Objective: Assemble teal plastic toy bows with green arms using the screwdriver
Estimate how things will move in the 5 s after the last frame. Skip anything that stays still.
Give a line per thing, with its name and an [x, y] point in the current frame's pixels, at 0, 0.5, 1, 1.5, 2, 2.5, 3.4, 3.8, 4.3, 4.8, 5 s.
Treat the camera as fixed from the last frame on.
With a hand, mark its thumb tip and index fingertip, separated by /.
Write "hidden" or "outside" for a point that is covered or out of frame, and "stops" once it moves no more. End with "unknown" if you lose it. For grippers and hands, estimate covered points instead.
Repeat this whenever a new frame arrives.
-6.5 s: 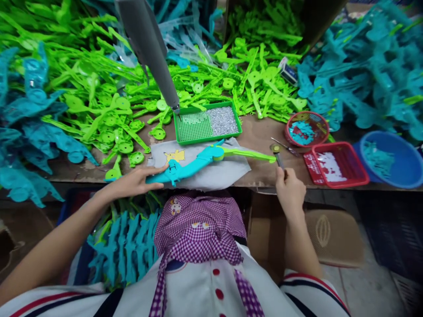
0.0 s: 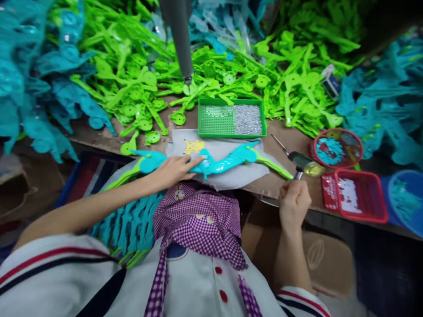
teal toy bow with green arms: [206, 164] [224, 155] [224, 155] [233, 153] [232, 153] [235, 153] [233, 140] [233, 141] [231, 139] [229, 139] [225, 134]
small hammer with black handle: [298, 177] [237, 168] [197, 160] [198, 157] [187, 156] [160, 151] [252, 85] [266, 98] stops
left hand: [192, 174]/[201, 160] [198, 190]/[214, 183] unknown
right hand: [290, 180]/[282, 189] [230, 170]/[230, 179] [195, 164]/[200, 170] [191, 159]/[200, 162] [176, 162]/[189, 163] [145, 156]/[161, 160] [248, 88]/[253, 89] [259, 133]/[254, 126] [252, 137]/[246, 133] [251, 132]/[246, 129] [261, 143]/[259, 130]

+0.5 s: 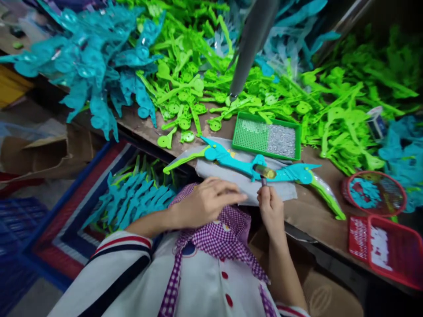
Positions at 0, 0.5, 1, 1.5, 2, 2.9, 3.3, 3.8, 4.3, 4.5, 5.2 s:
teal toy bow with green arms: [256, 169] [256, 169] [261, 167] [262, 167] [263, 167] [269, 155] [266, 155] [261, 153] [257, 152] [257, 146] [248, 159]
small hammer with black handle: [265, 183] [224, 165] [225, 161] [216, 158] [201, 148] [296, 106] [309, 122] stops
right hand: [260, 184]/[255, 191] [224, 168]/[225, 174] [220, 162]/[226, 167] [208, 161]/[217, 165] [192, 149]/[200, 156] [292, 108]/[295, 110] [303, 155]/[296, 147] [289, 157]/[281, 151] [291, 152]/[283, 148] [302, 165]/[302, 152] [303, 187]/[305, 178]

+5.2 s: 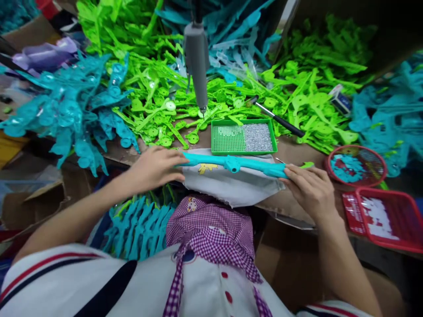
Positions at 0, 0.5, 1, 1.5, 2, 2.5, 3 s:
teal toy bow with green arms: [232, 164] [231, 178] [232, 178] [232, 178] [234, 185] [240, 184] [236, 183]
left hand: [187, 169]/[189, 158] [170, 177]/[173, 175] [187, 184]/[180, 177] [179, 180]/[172, 176] [160, 183]/[168, 188] [168, 162]/[173, 172] [166, 163]/[169, 167]
right hand: [282, 180]/[281, 171] [289, 203]/[292, 198] [273, 202]/[274, 197] [303, 153]/[293, 153] [206, 179]/[199, 185] [212, 177]/[209, 182] [219, 217]/[211, 214]

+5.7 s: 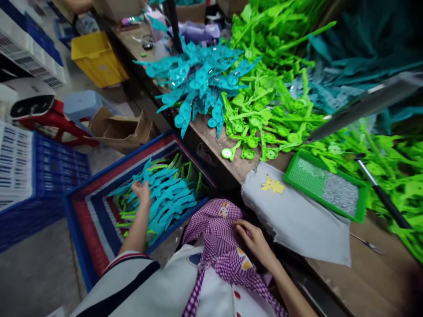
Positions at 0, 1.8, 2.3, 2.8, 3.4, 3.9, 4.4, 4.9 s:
teal bow body half shell: hidden [153, 68] [147, 65] [225, 107] [284, 139] [283, 201] [344, 231] [311, 224]
right hand: [236, 226]/[230, 225] [257, 210]/[248, 206] [237, 154]/[232, 148] [202, 136]/[203, 134] [249, 167]/[248, 171] [292, 235]/[284, 232] [293, 239]/[292, 243] [297, 234]/[287, 230]

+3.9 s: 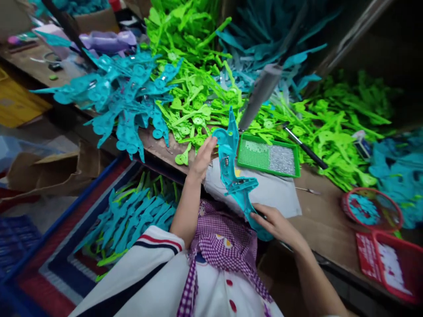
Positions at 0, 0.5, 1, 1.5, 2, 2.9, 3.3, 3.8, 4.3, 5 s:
teal bow body half shell: [238, 187] [283, 193] [264, 196] [264, 197] [270, 204] [261, 195] [260, 195] [263, 194] [263, 197] [269, 193]
thin red wire: hidden hidden hidden hidden [252, 185] [332, 226] [334, 210] stops
left hand: [213, 138]/[221, 136] [254, 207]/[239, 174] [230, 222]/[231, 203] [229, 223]/[230, 204] [228, 227]/[232, 207] [222, 214]/[220, 199] [223, 213]/[220, 199] [214, 192]/[217, 196] [229, 194]/[219, 165] [210, 178]/[209, 179]
right hand: [250, 214]/[246, 214] [252, 217]/[253, 220] [253, 211]/[248, 210] [260, 187]/[254, 177] [252, 187]/[247, 184] [340, 208]/[341, 208] [315, 226]/[336, 223] [270, 196]/[273, 186] [273, 197]/[273, 188] [282, 191]/[285, 187]

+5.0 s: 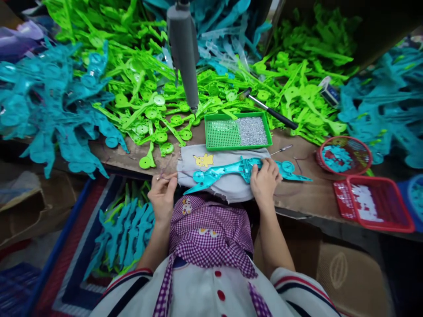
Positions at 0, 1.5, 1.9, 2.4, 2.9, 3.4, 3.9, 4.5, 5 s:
left hand: [173, 177]/[174, 177] [199, 193]/[197, 182] [203, 164]/[205, 161] [135, 160]/[133, 161] [192, 180]/[192, 173] [179, 169]/[180, 161] [203, 166]/[203, 154] [196, 157]/[201, 153] [195, 146]/[190, 145]
right hand: [256, 165]/[260, 159] [223, 176]/[220, 183] [210, 180]/[209, 176] [242, 176]/[243, 168] [245, 170]/[246, 170] [236, 171]/[235, 170] [249, 157]/[248, 147] [240, 172]/[237, 159] [240, 173]/[237, 159]

